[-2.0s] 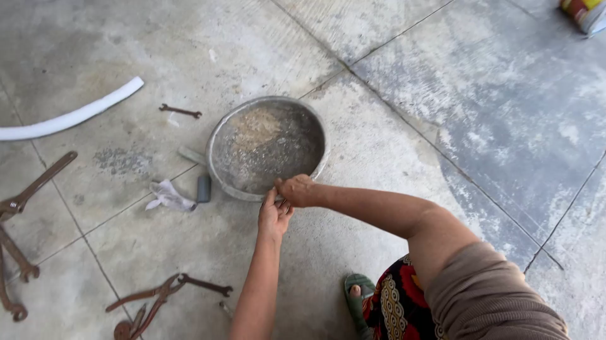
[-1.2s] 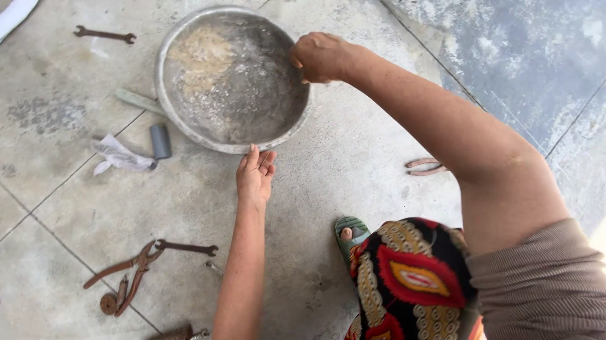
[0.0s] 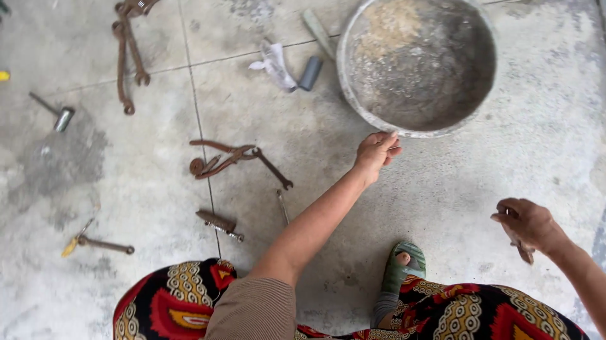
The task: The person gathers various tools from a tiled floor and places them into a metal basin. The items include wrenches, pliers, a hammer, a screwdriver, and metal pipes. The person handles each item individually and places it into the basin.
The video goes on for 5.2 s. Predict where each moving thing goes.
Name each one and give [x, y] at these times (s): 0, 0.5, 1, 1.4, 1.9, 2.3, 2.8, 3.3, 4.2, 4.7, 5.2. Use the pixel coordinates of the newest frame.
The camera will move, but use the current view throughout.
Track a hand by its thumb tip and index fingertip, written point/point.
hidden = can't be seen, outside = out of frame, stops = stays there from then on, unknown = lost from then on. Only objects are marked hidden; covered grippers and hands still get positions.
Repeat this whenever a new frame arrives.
pink-handled pliers: [521, 246] [481, 187] [442, 129] [412, 83] stops
rusty hammer head: [216, 220] [216, 220] [216, 220] [216, 220] [216, 220] [216, 220] [247, 220] [302, 109] [395, 81] [394, 102] [394, 102]
small silver socket wrench: [224, 230] [224, 230] [224, 230] [224, 230] [224, 230] [224, 230] [224, 230] [224, 230] [224, 230] [224, 230] [254, 228]
left hand: [394, 135]/[395, 138] [389, 136]/[386, 136] [380, 135]/[375, 137] [380, 136]/[375, 138] [297, 129]/[299, 135] [244, 195]/[240, 201] [247, 211]/[244, 213] [317, 107]/[306, 104] [306, 154]/[305, 143] [251, 221]/[253, 216] [254, 221]/[254, 221]
right hand: [498, 220]/[496, 213] [403, 86]/[400, 83] [387, 97]/[389, 95] [368, 89]/[368, 81] [325, 141]/[326, 136] [277, 202]/[275, 200] [296, 199]/[295, 196] [293, 141]/[306, 125] [383, 96]/[392, 88] [319, 151]/[312, 149] [313, 162]/[310, 159]

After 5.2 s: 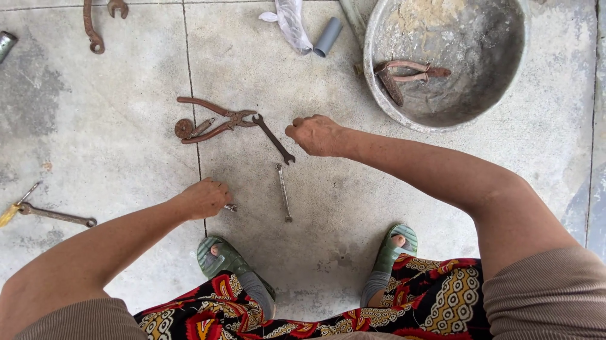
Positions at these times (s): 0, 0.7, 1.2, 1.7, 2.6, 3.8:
small silver socket wrench: [228, 207] [227, 200] [308, 107] [321, 82] [384, 56] [384, 56]
shiny silver combination wrench: [284, 193] [284, 193] [284, 193] [284, 193] [284, 193] [297, 121]
left hand: [221, 198]/[220, 198] [213, 197]/[214, 189] [297, 106]/[293, 99] [296, 89]/[306, 69] [277, 121]/[276, 117] [288, 110]/[284, 107]
right hand: [299, 140]/[296, 136] [302, 128]/[299, 125] [305, 116]/[306, 106] [339, 92]/[339, 90] [288, 159]/[285, 159] [294, 127]/[292, 115]

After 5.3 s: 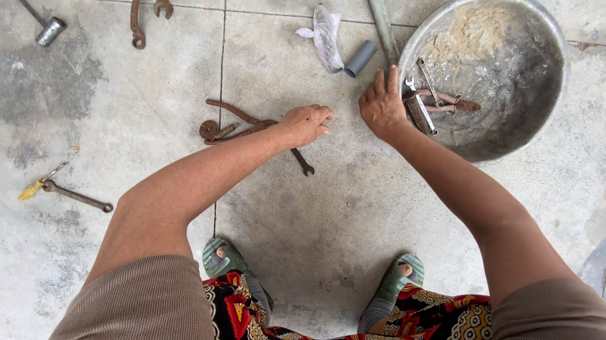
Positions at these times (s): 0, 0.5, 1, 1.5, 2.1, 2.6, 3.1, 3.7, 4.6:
round metal basin: [484, 78] [484, 78] [484, 78] [484, 78] [487, 62] outside [427, 86] [430, 96] [430, 96]
gray-blue pipe with elbow: [384, 34] [388, 29] [339, 85] [320, 94] [325, 123] [326, 127] [318, 118] [374, 132] [452, 105]
left hand: [325, 132]/[327, 120] [317, 136]/[317, 123] [335, 110]/[321, 68] [334, 99]/[324, 97] [337, 120]/[327, 121] [337, 122]/[326, 123] [330, 109]/[319, 115] [386, 120]/[374, 126] [439, 122]/[412, 104]
right hand: [381, 110]/[373, 97] [383, 99]/[382, 90] [339, 54]/[340, 49] [474, 85]/[514, 49] [520, 113]/[516, 115] [598, 84]/[582, 76] [467, 137]/[466, 138] [484, 127]/[520, 96] [447, 137]/[452, 118]

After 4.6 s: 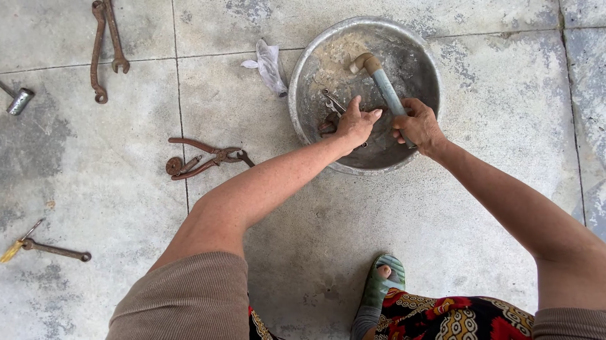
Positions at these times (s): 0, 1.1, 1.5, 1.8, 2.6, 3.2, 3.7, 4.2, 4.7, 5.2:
gray-blue pipe with elbow: [387, 93] [387, 91] [385, 90] [373, 82] [369, 87] stops
dark open-ended wrench: [247, 160] [247, 160] [247, 160] [247, 160] [247, 160] [227, 147] [241, 158] [325, 80] [324, 99] hidden
left hand: [381, 110]/[359, 99] [382, 118]/[367, 106] [384, 117]/[367, 104] [346, 107]/[339, 90] [256, 148]/[255, 138] [250, 163]/[253, 149] [261, 134]/[256, 138] [308, 94]/[305, 96] [287, 92]/[282, 95] [224, 125]/[228, 124]
right hand: [395, 123]/[397, 106] [397, 120]/[396, 105] [396, 118]/[398, 100] [389, 109]/[390, 87] [264, 153]/[258, 142] [275, 166]/[279, 158] [266, 164]/[265, 161] [347, 90]/[349, 86] [338, 68]/[341, 64] [239, 121]/[237, 119]

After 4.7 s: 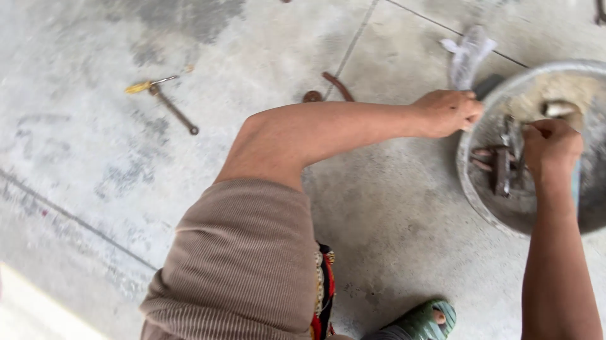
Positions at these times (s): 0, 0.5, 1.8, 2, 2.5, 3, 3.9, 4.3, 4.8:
dark open-ended wrench: [522, 161] hidden hidden hidden [516, 185] stops
small yellow-handled screwdriver: [148, 85] [148, 85] [148, 85] [148, 85] [145, 97] [209, 65] [529, 150] [503, 167] [495, 172]
rusty combination wrench: [174, 110] [174, 110] [163, 130] [176, 116] stops
left hand: [469, 123]/[464, 124] [385, 114]/[389, 116] [176, 126]/[167, 134] [163, 117]/[162, 115] [141, 108]/[133, 102] [214, 69]/[210, 57] [505, 160]/[501, 145] [382, 127]/[379, 126] [356, 116]/[350, 121]
right hand: [530, 130]/[534, 127] [396, 118]/[396, 115] [370, 159]/[370, 156] [370, 160]/[370, 154] [370, 158]/[370, 152] [368, 161]/[370, 156] [504, 169]/[510, 170] [497, 187]/[507, 178] [438, 147]/[442, 140]

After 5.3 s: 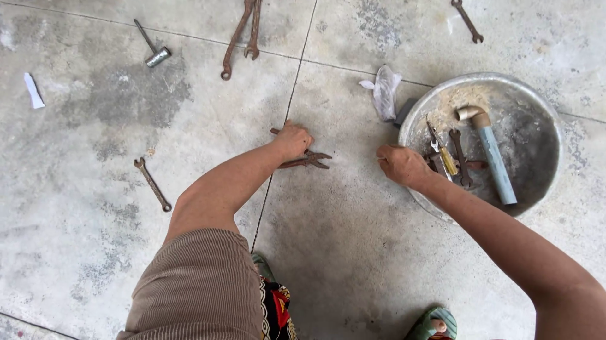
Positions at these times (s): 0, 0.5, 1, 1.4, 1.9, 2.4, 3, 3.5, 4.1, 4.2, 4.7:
large rusty red-handled pliers: [301, 157] [314, 150] [400, 117] [394, 116] [404, 135] [449, 130] [448, 135] [449, 156] stops
small rusty spring: hidden hidden hidden hidden hidden hidden hidden [287, 158] [349, 157] stops
left hand: [308, 149]/[301, 148] [308, 142]/[317, 138] [384, 122]/[376, 107] [382, 110]/[374, 105] [403, 130]/[395, 125] [363, 127]/[363, 130] [273, 147]/[276, 150] [282, 164]/[280, 160] [348, 162]/[346, 160] [349, 157]/[346, 156] [350, 162]/[347, 149]
right hand: [381, 162]/[380, 156] [380, 167]/[377, 160] [377, 140]/[382, 133] [369, 146]/[373, 140] [377, 155]/[393, 145] [439, 152]/[451, 119] [449, 154]/[462, 140] [387, 145]/[381, 134] [359, 170]/[352, 150] [351, 172]/[350, 153] [355, 171]/[353, 163]

